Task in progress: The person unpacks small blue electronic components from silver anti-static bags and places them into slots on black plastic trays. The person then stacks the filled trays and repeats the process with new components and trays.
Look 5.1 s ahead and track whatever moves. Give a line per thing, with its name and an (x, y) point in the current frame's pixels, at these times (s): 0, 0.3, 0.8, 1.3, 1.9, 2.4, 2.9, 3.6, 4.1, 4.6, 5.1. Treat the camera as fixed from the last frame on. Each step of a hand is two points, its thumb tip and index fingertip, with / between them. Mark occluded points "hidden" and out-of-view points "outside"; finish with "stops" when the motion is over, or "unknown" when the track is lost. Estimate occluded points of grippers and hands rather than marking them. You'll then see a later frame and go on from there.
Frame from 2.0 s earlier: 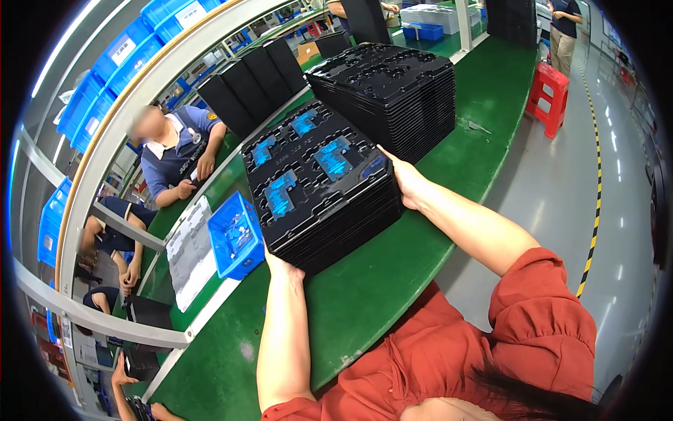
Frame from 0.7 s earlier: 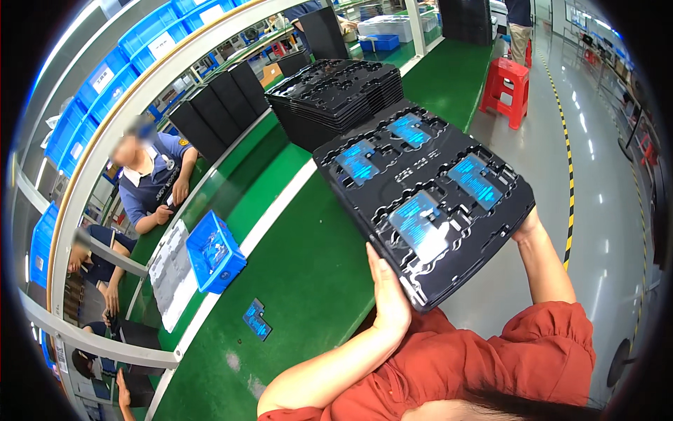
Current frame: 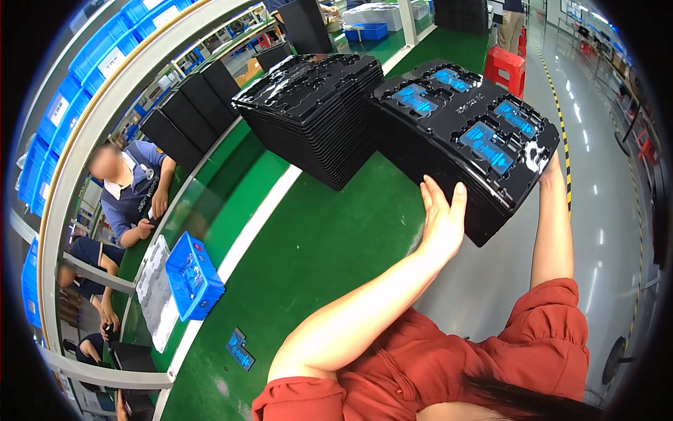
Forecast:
stack of black trays filled with blue components: (463, 142) (471, 126) (460, 105) (437, 81) (428, 68) (421, 73) stops
single empty black tray: (305, 86) (305, 86) (305, 86) (305, 86) (305, 86) (296, 80) (268, 56) (266, 234) (270, 248) stops
left hand: (461, 183)/(423, 178) (474, 152)/(435, 151) (425, 108)/(409, 113) (431, 209)/(418, 178) (420, 237)/(418, 208) (327, 378)/(327, 363) (240, 376)/(237, 369) (231, 368)/(229, 360) (212, 349)/(213, 343) (219, 355)/(219, 348) (208, 357)/(208, 351)
right hand: (547, 131)/(526, 128) (548, 117)/(535, 113) (526, 116)/(528, 104) (488, 66)/(491, 76) (447, 73)/(458, 53) (316, 108)/(316, 91) (297, 58)/(291, 49) (282, 290)/(276, 277) (304, 410)/(276, 407) (319, 410)/(280, 416) (279, 398)/(246, 391)

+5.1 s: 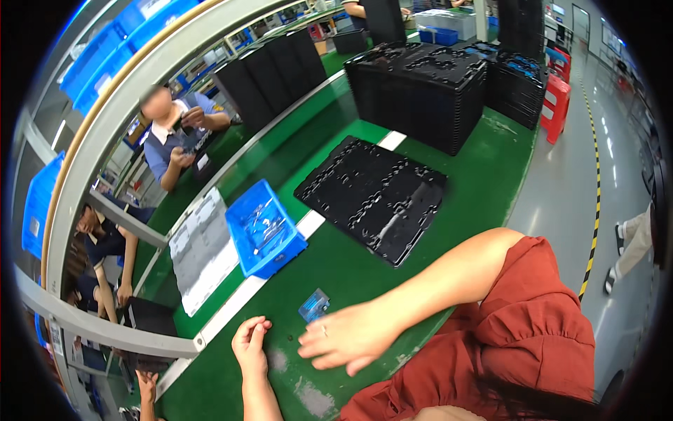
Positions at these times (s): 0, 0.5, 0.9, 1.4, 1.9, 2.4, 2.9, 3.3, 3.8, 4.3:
stack of empty black trays: (417, 93) (415, 87) (417, 88) (407, 100) (400, 105) (397, 110) (409, 121) (406, 142) stops
single empty black tray: (371, 198) (371, 198) (371, 198) (371, 198) (371, 198) (371, 198) (371, 198) (371, 198) (359, 218) (289, 167)
left hand: (260, 324)/(261, 318) (253, 325)/(252, 319) (250, 324)/(250, 320) (254, 321)/(253, 317) (257, 317)/(258, 314) (261, 316)/(262, 311) (262, 317)/(264, 312) (277, 317)/(277, 311) stops
right hand: (356, 372)/(318, 364) (427, 96)/(424, 73) (412, 104)/(407, 88) (402, 121)/(395, 102) (408, 146)/(413, 106) (417, 129)/(422, 88) (417, 148)/(415, 121) (377, 279)/(354, 247) (386, 278)/(359, 260) (418, 251)/(357, 184)

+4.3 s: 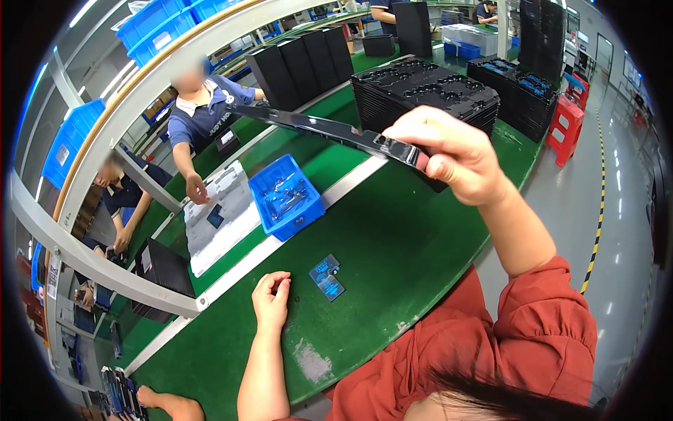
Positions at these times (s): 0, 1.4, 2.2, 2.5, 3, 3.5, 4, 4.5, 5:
stack of black trays filled with blue components: (517, 95) (517, 95) (508, 91) (507, 92) (508, 100) (500, 108) (493, 106) stops
stack of empty black trays: (421, 103) (419, 120) (398, 131) stops
single empty black tray: (331, 131) (418, 91) (399, 109) stops
left hand: (286, 281)/(286, 276) (281, 284)/(283, 280) (275, 288)/(276, 285) (277, 289)/(277, 283) (277, 289)/(275, 283) (276, 290)/(275, 285) (279, 291)/(278, 286) (281, 286)/(282, 282) (248, 246)/(247, 240)
right hand: (432, 178)/(391, 137) (463, 95)/(460, 80) (520, 105)/(523, 86) (524, 101)/(520, 86) (495, 97)/(496, 95) (508, 86)/(528, 88) (500, 88)/(517, 85) (504, 64)/(506, 62) (380, 312)/(357, 301)

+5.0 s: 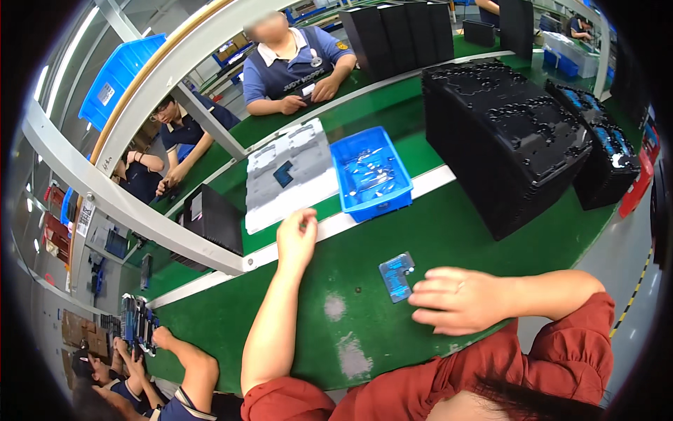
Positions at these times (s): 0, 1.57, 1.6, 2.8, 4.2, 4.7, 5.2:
blue L-shaped component: (283, 174) (390, 283) (390, 281) (401, 271) hidden (391, 275) (391, 275)
silver anti-static bag: hidden hidden hidden (202, 351) (339, 299) (378, 329) (370, 349)
blue L-shaped component: hidden hidden hidden hidden (351, 277) (385, 321) (383, 339)
left hand: (312, 220)/(312, 213) (404, 304)/(397, 259) (404, 305)/(396, 259) (410, 287)/(396, 247) (308, 277)/(308, 268) (375, 298)/(373, 297) (389, 315)/(384, 317)
right hand: (438, 330)/(421, 315) (442, 237)/(443, 218) (442, 234)/(447, 216) (419, 257)/(402, 227) (383, 278)/(376, 270) (382, 307)/(394, 309) (394, 322)/(403, 314)

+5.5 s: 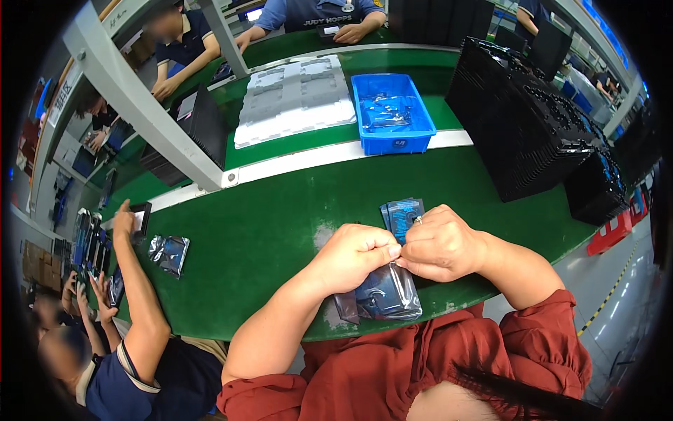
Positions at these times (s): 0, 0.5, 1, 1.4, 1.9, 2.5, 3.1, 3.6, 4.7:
silver anti-static bag: (381, 293) (338, 227) (358, 238) (365, 224) (372, 237) (337, 227) (324, 209) stops
blue L-shaped component: (381, 288) (338, 225) (358, 240) (366, 230) (382, 232) (397, 179) (396, 222) (395, 227) (398, 210)
silver anti-static bag: hidden hidden hidden (174, 250) (174, 250) (174, 250) (158, 247) (229, 249) (408, 262)
silver anti-static bag with component: (169, 254) (169, 254) (169, 254) hidden hidden hidden hidden (218, 253) (220, 248)
left hand: (397, 251)/(391, 260) (330, 184)/(334, 195) (351, 201)/(359, 195) (362, 220)/(366, 207) (368, 224)/(368, 218) (344, 205)/(335, 180) (186, 214)/(156, 205) (220, 230)/(203, 223) (384, 227)/(378, 227)
right hand: (404, 265)/(421, 259) (414, 129)/(410, 125) (371, 230)/(372, 238) (378, 210)/(377, 223) (384, 217)/(387, 212) (413, 159)/(412, 171) (400, 199)/(399, 185) (396, 213)/(392, 201) (395, 232)/(396, 222)

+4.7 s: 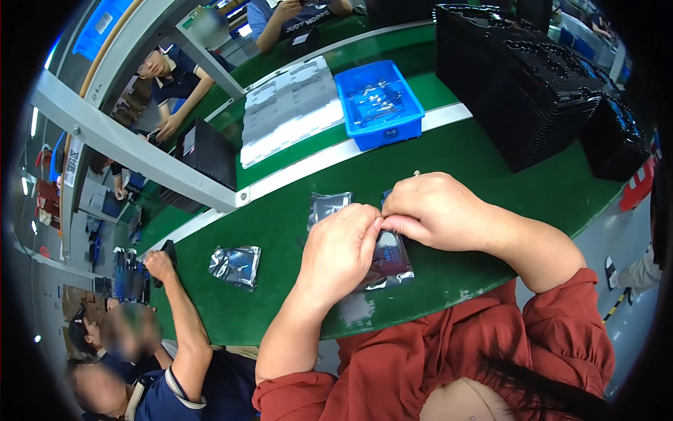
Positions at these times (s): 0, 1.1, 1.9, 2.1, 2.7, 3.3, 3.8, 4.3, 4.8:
silver anti-static bag: (383, 261) (359, 315) (385, 301) (390, 301) (375, 264) (389, 249) (399, 248) (393, 248) (394, 244)
blue L-shaped component: (384, 253) (368, 309) hidden hidden (358, 254) (384, 238) (392, 235) (389, 226) (387, 209)
left hand: (380, 222)/(375, 223) (391, 261)/(392, 266) (358, 244)/(364, 245) (362, 253)/(370, 243) (339, 207)/(348, 212) (375, 225)/(370, 198) (388, 247)/(388, 246) (383, 233)/(377, 230) (396, 239)/(365, 199)
right hand: (390, 226)/(392, 215) (402, 270)/(415, 266) (373, 260)/(392, 253) (379, 267)/(399, 260) (390, 74)/(384, 64) (378, 208)/(387, 229) (387, 215)/(393, 211) (395, 218)/(392, 211) (392, 199)/(397, 203)

